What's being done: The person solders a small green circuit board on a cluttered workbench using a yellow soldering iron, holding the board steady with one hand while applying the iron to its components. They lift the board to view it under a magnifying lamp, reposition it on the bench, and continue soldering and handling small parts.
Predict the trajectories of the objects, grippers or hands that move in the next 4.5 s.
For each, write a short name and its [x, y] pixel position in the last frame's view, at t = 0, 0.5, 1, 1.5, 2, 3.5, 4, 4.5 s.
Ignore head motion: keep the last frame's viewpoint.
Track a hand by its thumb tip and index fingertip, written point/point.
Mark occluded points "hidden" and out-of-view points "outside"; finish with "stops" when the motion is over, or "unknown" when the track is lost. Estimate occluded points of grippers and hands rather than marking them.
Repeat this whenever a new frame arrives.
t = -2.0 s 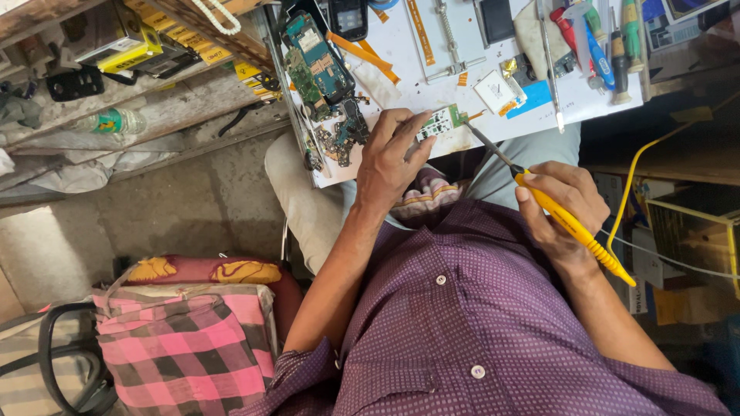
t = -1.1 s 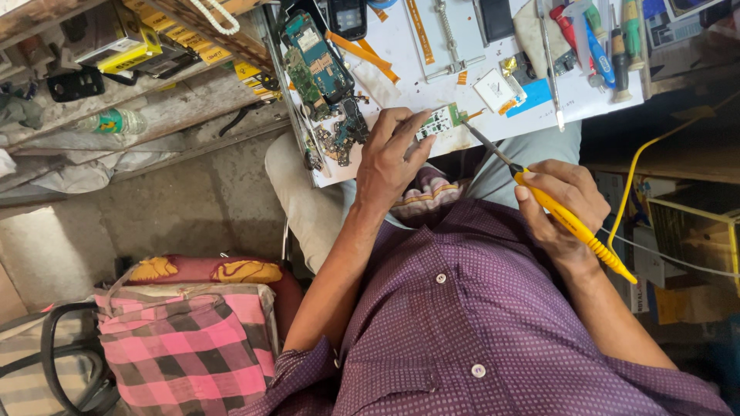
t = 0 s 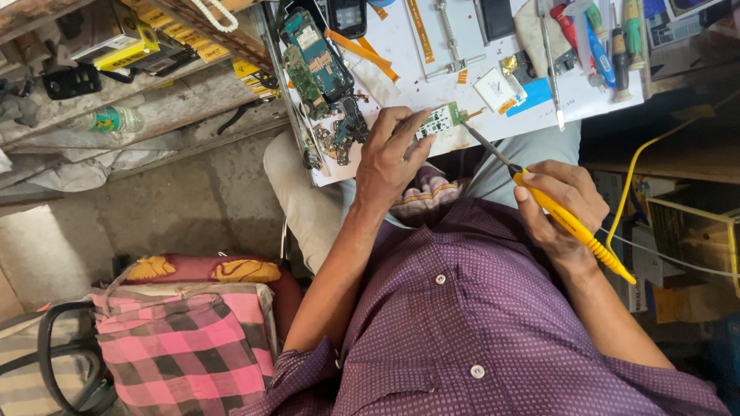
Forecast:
yellow soldering iron: [547, 202] [545, 201] [545, 201] [569, 191] [577, 193] [554, 198] [552, 198] [584, 195]
right hand: [518, 182]/[529, 176] [516, 181]/[527, 174] [517, 181]/[528, 175] [542, 174]/[557, 169] [551, 178]/[564, 173] [525, 180]/[537, 175] [525, 182]/[537, 177] [563, 179]/[578, 174]

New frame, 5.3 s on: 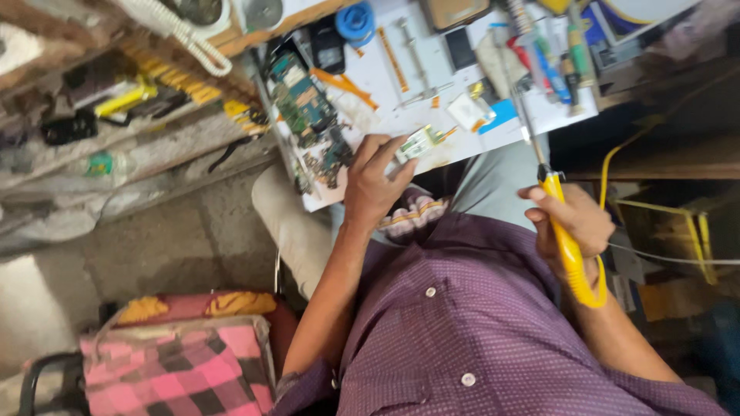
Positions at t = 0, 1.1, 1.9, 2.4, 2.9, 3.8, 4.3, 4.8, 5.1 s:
small green circuit board: [417, 143] [400, 142] outside outside outside outside outside outside outside
yellow soldering iron: [555, 199] hidden hidden hidden hidden hidden outside outside outside
left hand: [412, 162]/[402, 138] [396, 157]/[389, 132] outside outside outside outside outside outside outside

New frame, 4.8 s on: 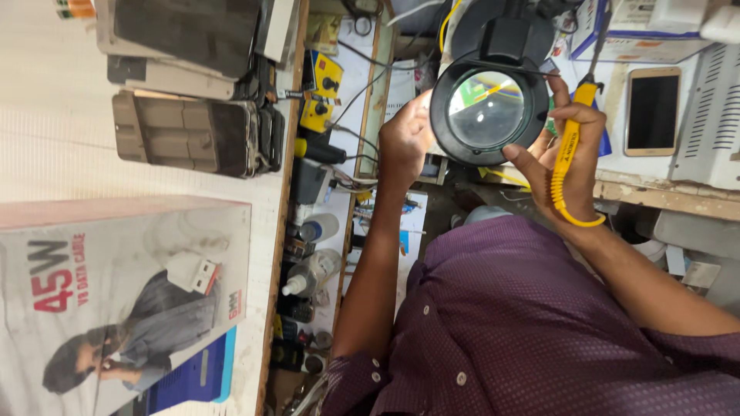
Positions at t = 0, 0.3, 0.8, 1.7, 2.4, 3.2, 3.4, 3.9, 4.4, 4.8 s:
left hand: [433, 125]/[433, 91] [432, 137]/[438, 93] [430, 125]/[431, 93] [441, 111]/[438, 85] [436, 111]/[438, 86] [438, 111]/[436, 84] [439, 109]/[436, 84] [437, 114]/[434, 88] stops

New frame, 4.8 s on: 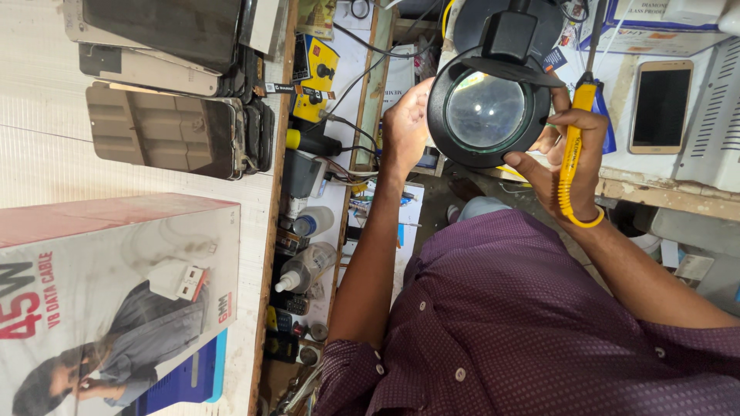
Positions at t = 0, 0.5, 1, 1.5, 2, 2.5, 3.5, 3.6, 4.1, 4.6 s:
small green circuit board: [469, 81] [471, 82] [472, 86] [468, 84] [470, 80] [472, 79] [440, 113] [438, 115] [416, 129] [476, 92]
yellow soldering iron: [579, 113] [579, 114] [578, 114] [580, 112] [589, 113] [590, 108] [612, 181] [598, 199] [556, 216] [587, 204]
left hand: [439, 106]/[437, 79] [441, 105]/[438, 78] [439, 108]/[437, 82] [439, 109]/[434, 80] [440, 106]/[434, 74] [444, 105]/[438, 73] [442, 124]/[435, 95] [434, 130]/[426, 103] [414, 142]/[403, 119] [448, 112]/[444, 81]
right hand: [506, 162]/[555, 125] [506, 159]/[557, 123] [505, 160]/[556, 124] [508, 159]/[560, 118] [517, 155]/[571, 113] [515, 150]/[572, 112] [546, 197]/[572, 185] [543, 216]/[564, 206] [512, 234]/[525, 223] [534, 214]/[557, 204]

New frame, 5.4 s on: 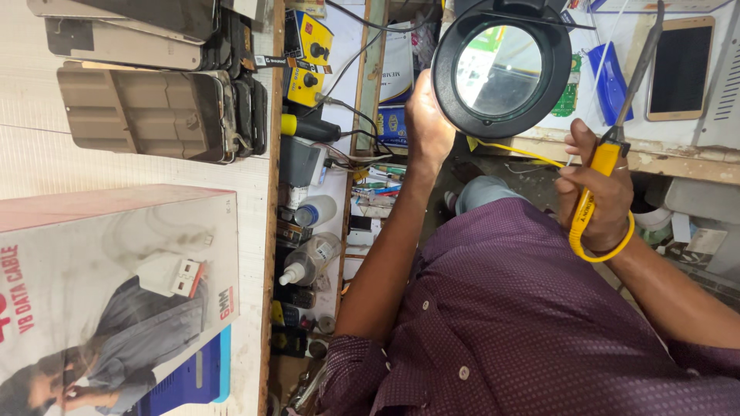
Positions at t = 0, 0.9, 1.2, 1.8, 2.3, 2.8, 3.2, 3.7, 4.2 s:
small green circuit board: [480, 62] [480, 74] [481, 78] [483, 79] [484, 80] [486, 82] [485, 82] [486, 81] [480, 73]
yellow soldering iron: [602, 165] [615, 158] [602, 151] [592, 155] [594, 156] [594, 154] [593, 153] [602, 145] [634, 142]
left hand: [461, 87]/[453, 69] [469, 97]/[458, 75] [470, 99]/[459, 78] [469, 100]/[461, 78] [470, 102]/[460, 79] [470, 103]/[462, 83] [471, 104]/[462, 84] [473, 106]/[464, 84] [473, 106]/[465, 78]
right hand: [563, 171]/[568, 165] [587, 145]/[596, 132] [574, 143]/[585, 126] [565, 145]/[572, 129] [566, 145]/[573, 130] [567, 144]/[574, 129] [565, 145]/[571, 128] [578, 136]/[587, 121] [608, 131]/[617, 120]

